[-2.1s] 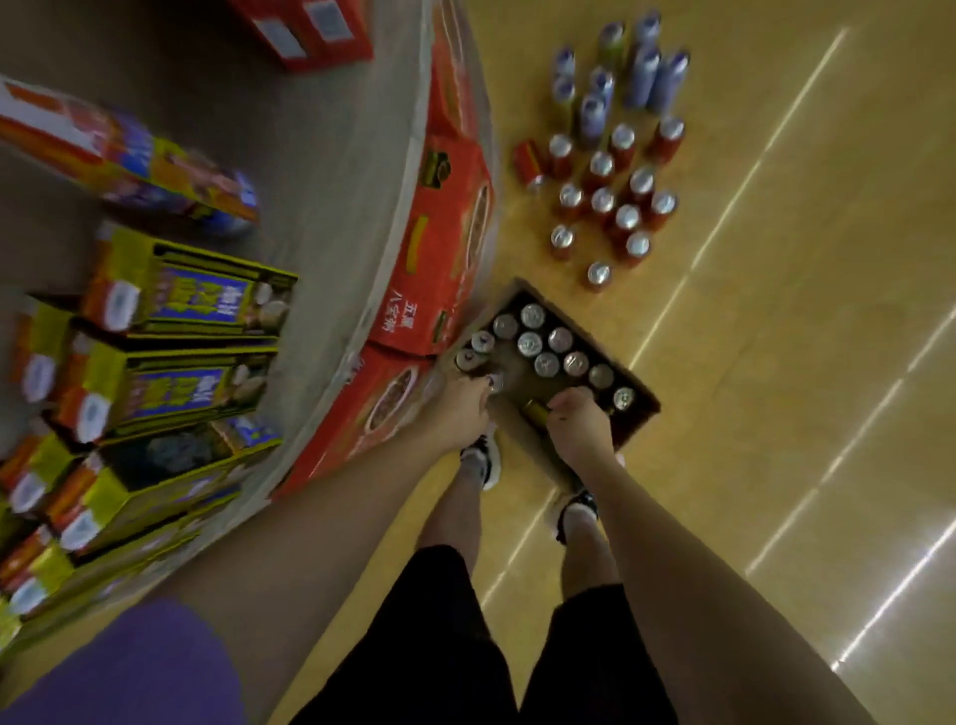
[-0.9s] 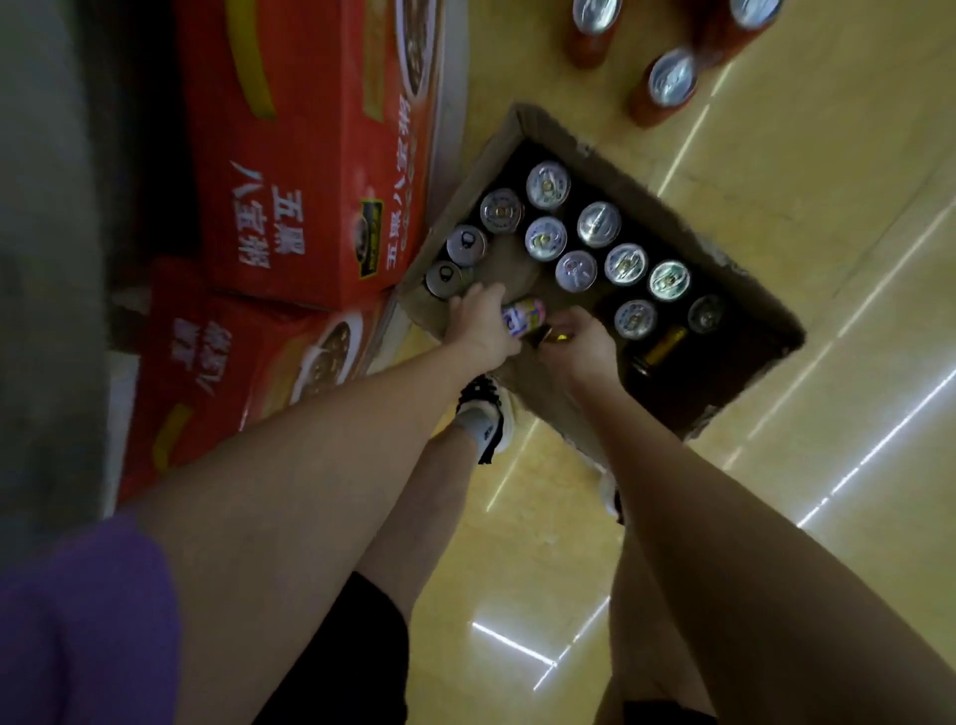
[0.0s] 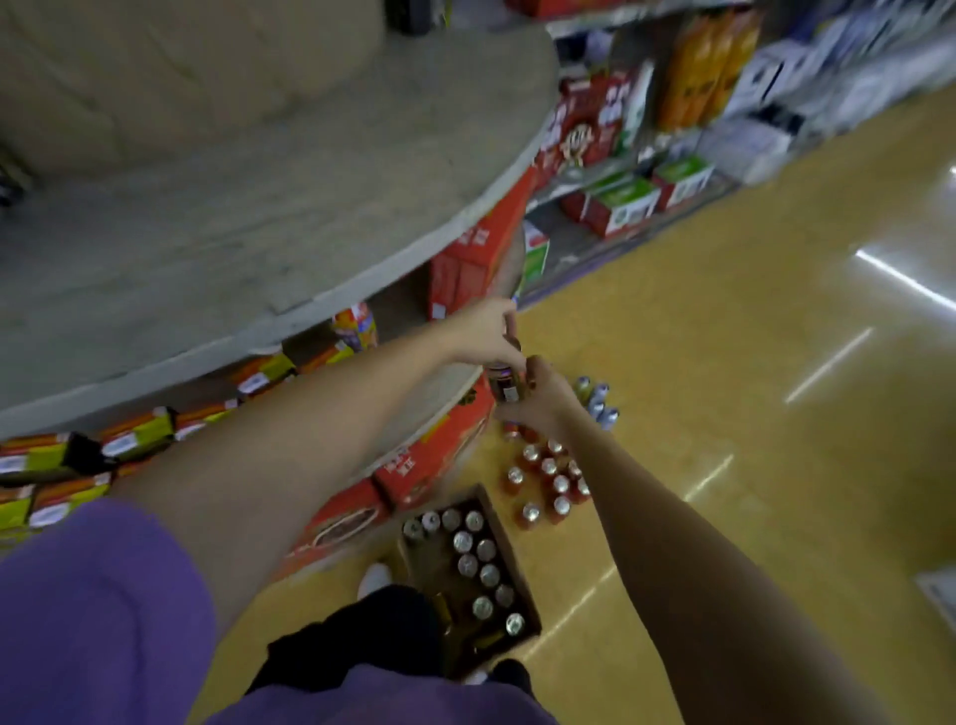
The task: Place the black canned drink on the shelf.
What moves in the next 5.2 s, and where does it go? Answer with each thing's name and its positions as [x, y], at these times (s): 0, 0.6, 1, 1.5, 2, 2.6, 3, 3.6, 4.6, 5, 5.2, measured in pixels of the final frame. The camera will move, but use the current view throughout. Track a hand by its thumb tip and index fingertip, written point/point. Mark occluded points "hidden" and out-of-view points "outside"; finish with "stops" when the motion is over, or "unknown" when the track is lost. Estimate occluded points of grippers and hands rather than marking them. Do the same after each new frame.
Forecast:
black and yellow drink can: [506, 380] [338, 198] [38, 156] outside outside outside outside [9, 133] stops
left hand: [524, 372]/[511, 340] [328, 120]/[323, 99] outside/[3, 67] outside outside outside outside outside [156, 232]/[170, 242] [344, 368]/[353, 385] [425, 429]/[417, 436]
right hand: [496, 409]/[516, 375] [306, 239]/[336, 187] [64, 246]/[85, 186] outside outside outside/[15, 152] outside/[24, 156] [31, 183]/[67, 157] [203, 265]/[213, 257] [397, 386]/[397, 375] [485, 430]/[490, 425]

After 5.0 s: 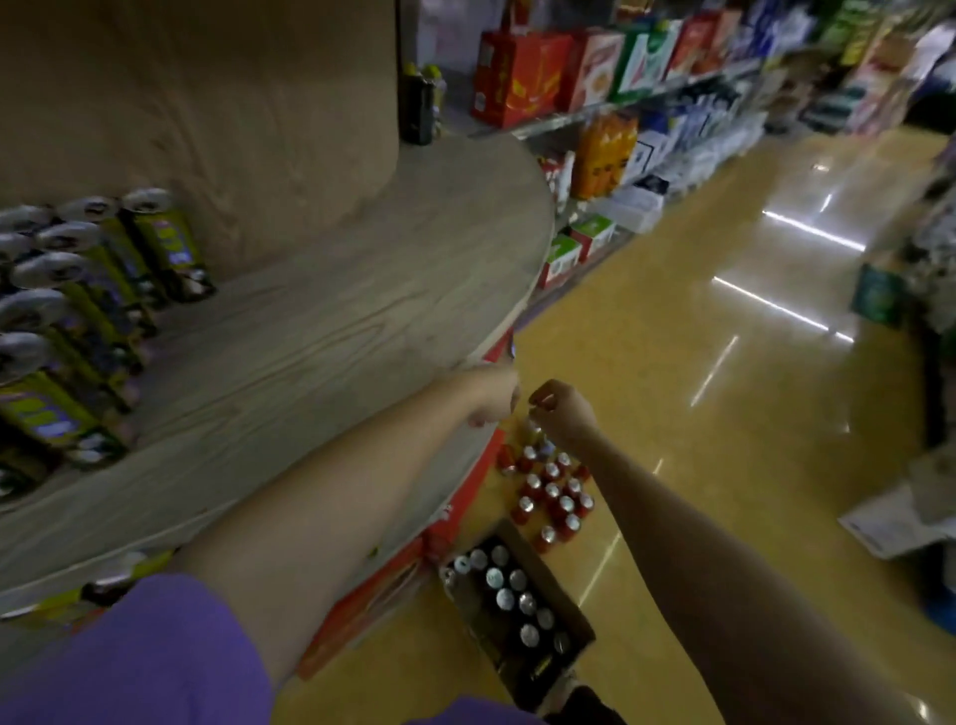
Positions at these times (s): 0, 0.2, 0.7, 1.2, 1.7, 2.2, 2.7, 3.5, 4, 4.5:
black and yellow drink can: [463, 565] [463, 565] [463, 565] [463, 565] [463, 565] [473, 575] [527, 539] [551, 370] [422, 336] [264, 365]
left hand: [494, 408]/[502, 421] [541, 451]/[537, 457] [538, 517]/[539, 523] [490, 561]/[487, 556] [466, 573]/[472, 550] [474, 579]/[470, 561] [528, 542]/[521, 524] [580, 343]/[577, 337] [460, 301]/[433, 281] [269, 324]/[245, 308]
right hand: [536, 415]/[531, 407] [585, 443]/[581, 440] [588, 513]/[583, 515] [523, 561]/[520, 562] [491, 574]/[490, 572] [498, 594]/[497, 591] [543, 549]/[536, 537] [556, 398]/[549, 351] [420, 400]/[427, 337] [248, 445]/[259, 358]

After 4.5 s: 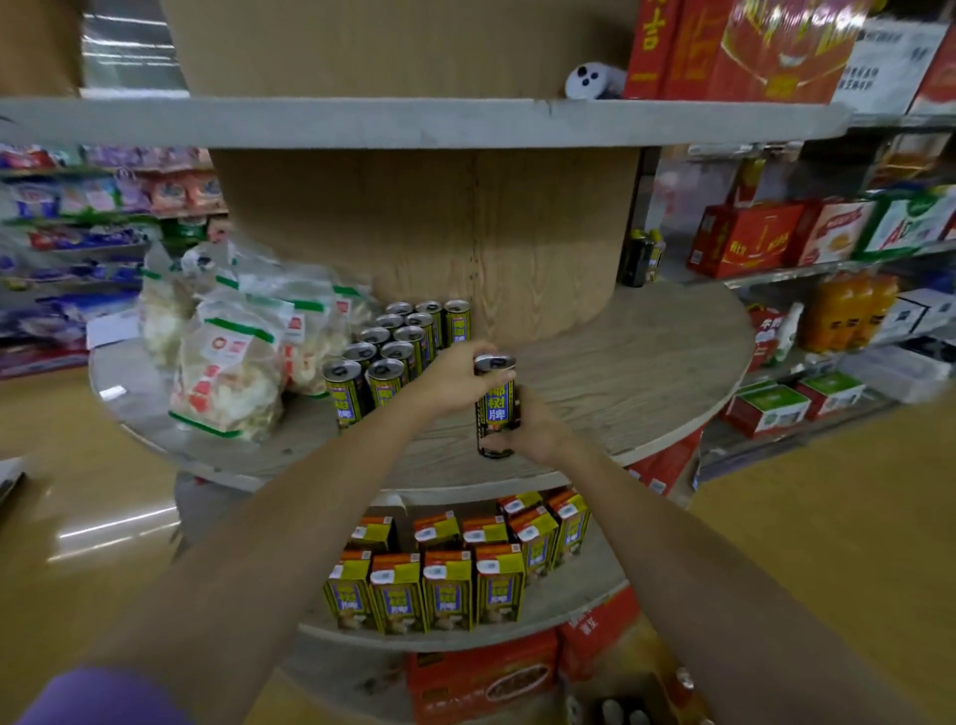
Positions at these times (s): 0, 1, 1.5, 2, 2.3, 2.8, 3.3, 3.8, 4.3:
black and yellow drink can: [497, 405] [460, 355] [457, 348] [456, 339] stops
left hand: [514, 375]/[501, 367] [469, 334]/[466, 308] [459, 325]/[464, 314] [487, 366]/[483, 366] [536, 442]/[540, 443] [630, 560]/[626, 561] [690, 620]/[695, 615] [663, 707]/[659, 707] outside
right hand: [480, 444]/[497, 399] [449, 381]/[463, 361] [451, 376]/[472, 348] [501, 391]/[510, 383] [572, 469]/[572, 458] [672, 578]/[672, 567] [763, 645]/[757, 641] outside/[710, 719] outside

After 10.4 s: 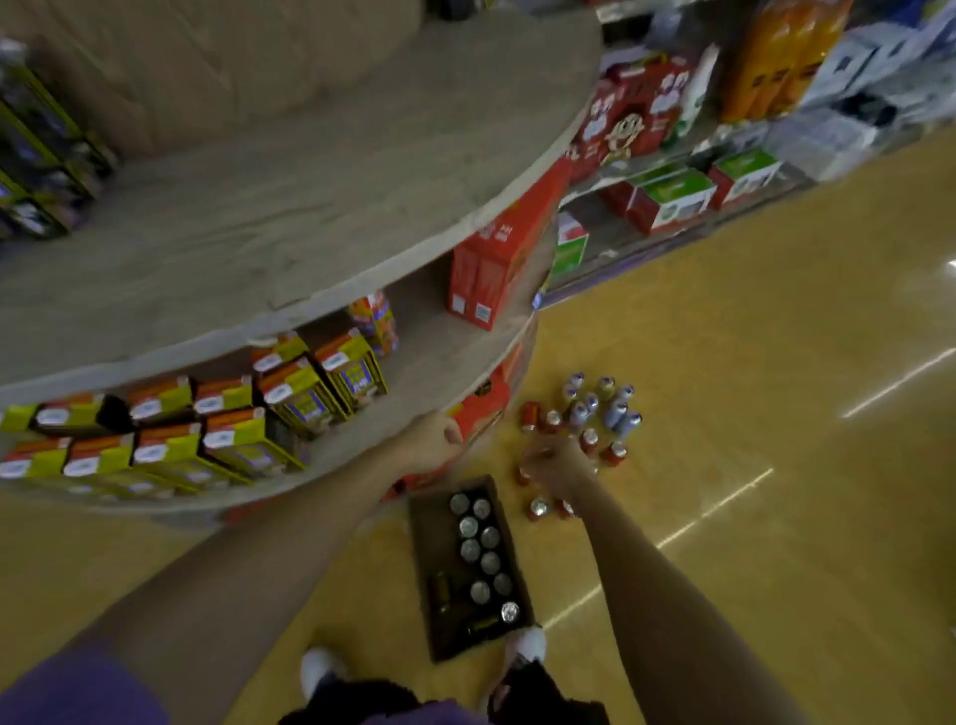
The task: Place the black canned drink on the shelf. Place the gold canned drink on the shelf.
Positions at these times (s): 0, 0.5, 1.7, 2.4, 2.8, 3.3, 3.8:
gold drink can: [441, 592] [441, 592] [443, 581] [464, 574] [483, 494] [461, 358] [256, 265]
left hand: [455, 450]/[458, 454] [462, 511]/[466, 515] [435, 560]/[439, 557] [459, 549]/[448, 563] [483, 467]/[466, 498] [454, 328]/[455, 355] [221, 212]/[228, 250]
right hand: [532, 471]/[526, 471] [516, 503]/[513, 510] [441, 583]/[456, 579] [458, 573]/[476, 568] [474, 504]/[490, 478] [454, 376]/[477, 333] [242, 344]/[290, 242]

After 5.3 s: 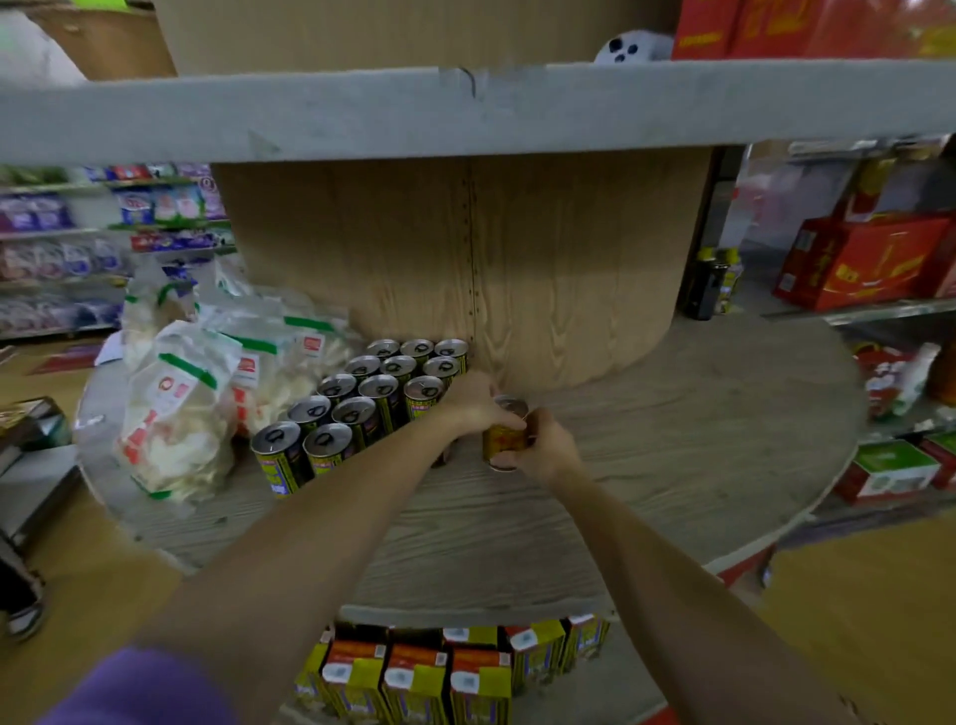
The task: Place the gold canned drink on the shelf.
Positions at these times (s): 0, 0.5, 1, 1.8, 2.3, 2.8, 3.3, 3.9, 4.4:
gold drink can: [506, 433] [496, 400] [502, 408] [494, 392] [494, 392] hidden hidden hidden hidden
left hand: [529, 426]/[503, 412] [482, 373]/[497, 389] [496, 402]/[490, 402] [699, 661]/[710, 681] outside outside outside outside outside
right hand: [491, 459]/[521, 429] [482, 416]/[506, 388] [484, 420]/[517, 395] outside/[772, 721] outside outside outside outside outside

